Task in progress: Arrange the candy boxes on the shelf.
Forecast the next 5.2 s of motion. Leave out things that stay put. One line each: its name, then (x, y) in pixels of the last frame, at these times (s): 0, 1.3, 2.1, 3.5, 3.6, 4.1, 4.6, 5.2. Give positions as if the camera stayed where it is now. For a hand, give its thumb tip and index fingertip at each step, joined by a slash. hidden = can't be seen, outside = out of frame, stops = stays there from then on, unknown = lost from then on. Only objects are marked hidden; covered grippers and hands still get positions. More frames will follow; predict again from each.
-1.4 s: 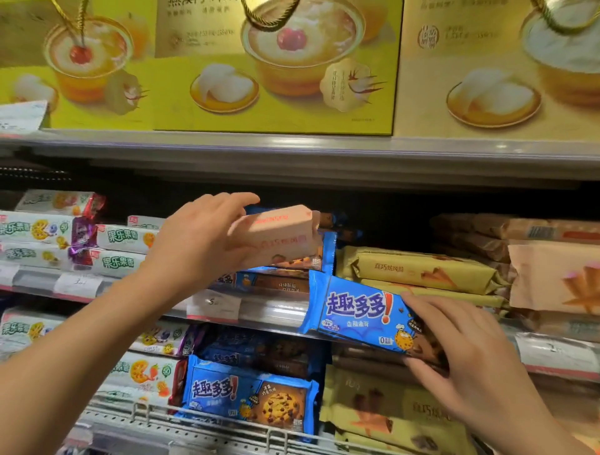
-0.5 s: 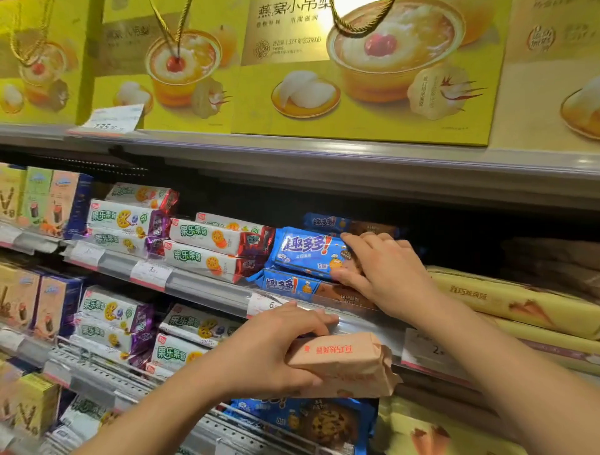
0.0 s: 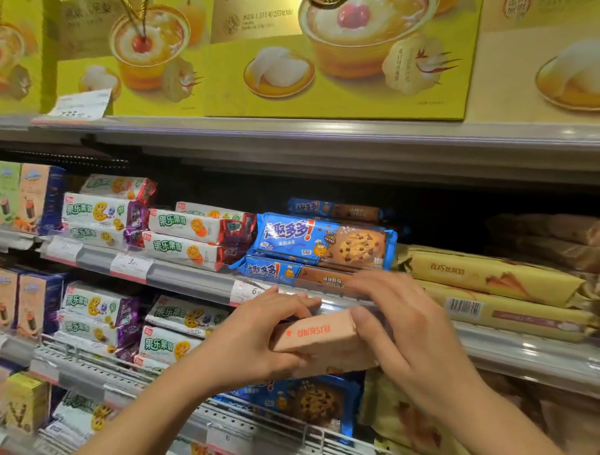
peach-pink wafer cone packet: (323, 343) outside outside outside outside hidden hidden hidden
left hand: (307, 364)/(314, 326) outside outside outside outside/(259, 453) outside/(263, 454) outside/(196, 416) (124, 425)/(139, 365)
right hand: (355, 308)/(345, 285) outside outside outside outside outside outside (215, 392)/(234, 376)

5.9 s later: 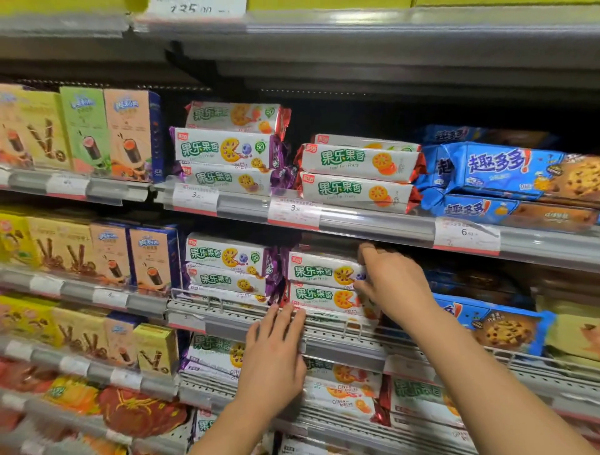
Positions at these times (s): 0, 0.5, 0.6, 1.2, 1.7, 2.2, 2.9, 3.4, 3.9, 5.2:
white and purple blueberry biscuit packet: (330, 269) (324, 272) (328, 254) (315, 150) (328, 98) (284, 104) (234, 119) (234, 118) stops
white and red strawberry biscuit packet: (236, 117) (236, 117) (236, 117) (243, 120) (231, 103) (199, 178) (208, 194) (208, 195) (240, 200) (335, 266)
left hand: (300, 358)/(300, 312) (289, 330)/(294, 316) (269, 292)/(275, 292) (240, 123)/(237, 104) (234, 115)/(231, 71) (192, 181)/(199, 152) (202, 196)/(208, 168) (200, 197)/(209, 167) (230, 211)/(237, 177) (319, 291)/(304, 255)
right hand: (353, 278)/(363, 254) (383, 298)/(366, 267) (380, 282)/(370, 245) (344, 171)/(345, 148) (361, 114)/(355, 88) (305, 105)/(304, 90) (252, 117)/(253, 103) (251, 113)/(254, 96) (231, 183)/(242, 159) (372, 275)/(384, 275)

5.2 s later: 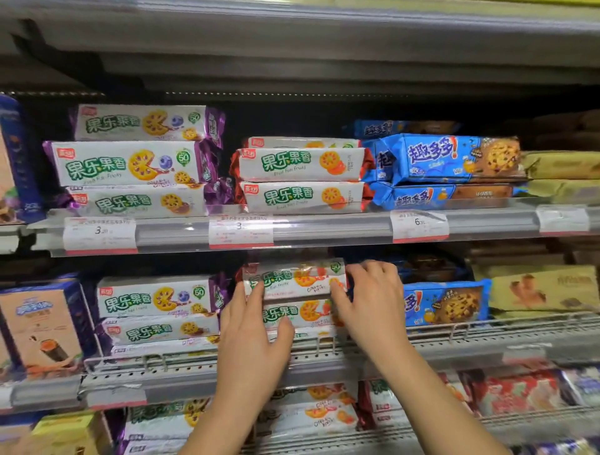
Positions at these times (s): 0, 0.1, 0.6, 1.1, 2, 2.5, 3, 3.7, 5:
left hand: (286, 314)/(260, 277) (286, 313)/(259, 277) (288, 309)/(259, 275) (293, 323)/(264, 287) outside outside/(332, 453) outside/(334, 453) outside outside
right hand: (337, 282)/(347, 278) (336, 284)/(349, 277) (337, 276)/(351, 270) (347, 291)/(354, 276) outside outside outside outside outside

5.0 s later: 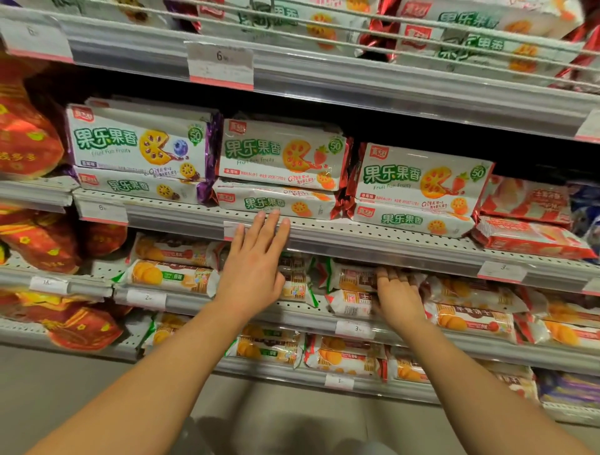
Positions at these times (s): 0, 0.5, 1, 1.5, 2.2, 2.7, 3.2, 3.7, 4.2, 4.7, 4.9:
green-edged breakfast biscuit packet: (364, 278) (367, 283) (311, 305) (216, 324) (195, 326) (207, 328) (230, 325) (208, 326) (186, 321) (174, 244) (171, 252)
red-edged breakfast biscuit packet: (173, 251) (173, 251) (173, 251) (173, 251) (165, 251) (187, 248) (358, 263) (362, 275) (374, 274) stops
left hand: (278, 271)/(282, 221) (283, 266)/(284, 218) (244, 281)/(239, 262) (220, 321)/(220, 318) (183, 325)/(186, 324) (197, 325)/(202, 327) (219, 320)/(223, 326) (201, 323)/(203, 325) (185, 322)/(189, 316) (194, 335)/(197, 332) (184, 342)/(187, 339)
right hand: (379, 300)/(381, 275) (380, 299)/(382, 270) (315, 318)/(318, 300) (223, 330)/(225, 317) (189, 264)/(194, 231) (233, 269)/(213, 235) (368, 289)/(370, 257) (359, 294)/(355, 267) (199, 336)/(203, 303) (192, 256)/(200, 237) (188, 262)/(190, 246)

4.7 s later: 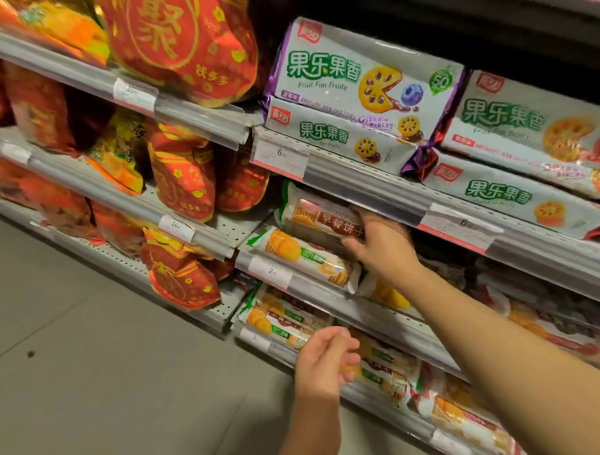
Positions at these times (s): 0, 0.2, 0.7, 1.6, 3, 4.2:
green-edged breakfast biscuit packet: (323, 219) (310, 228) (323, 230) (323, 230) hidden hidden
left hand: (346, 338)/(349, 335) (336, 343)/(338, 340) (332, 330)/(335, 327) (409, 265)/(413, 209) outside outside
right hand: (343, 238)/(352, 218) (328, 244)/(331, 227) (452, 286)/(441, 265) (558, 308)/(598, 258) outside/(596, 233) unknown

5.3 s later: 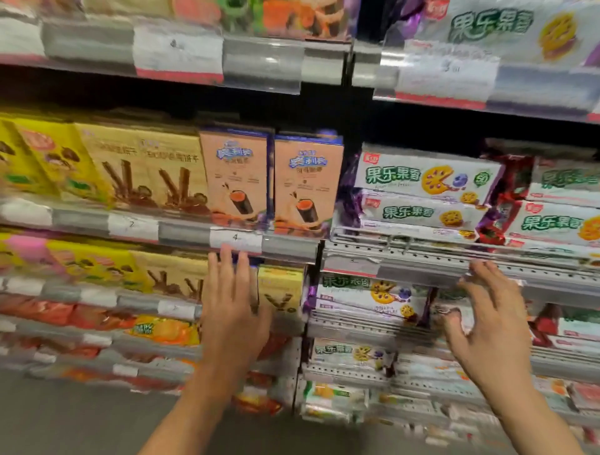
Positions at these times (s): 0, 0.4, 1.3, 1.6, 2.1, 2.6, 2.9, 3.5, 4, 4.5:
pale yellow wafer roll box: (280, 296) (280, 296) (280, 296) (280, 296) (273, 291) (279, 293) (276, 310) (195, 185) (173, 116) (173, 119)
left hand: (258, 301)/(238, 256) (262, 302)/(244, 248) (167, 282)/(157, 233) (160, 282)/(158, 236) (167, 289)/(159, 232) (166, 284)/(159, 230) (166, 283)/(161, 230) (134, 226)/(146, 201) outside outside
right hand: (455, 307)/(459, 288) (420, 303)/(424, 281) (316, 295)/(342, 260) (279, 303)/(302, 278) (257, 307)/(275, 269) (276, 324)/(276, 289) (291, 345)/(281, 304) (160, 131)/(169, 88) (139, 35)/(129, 4) (142, 19)/outside

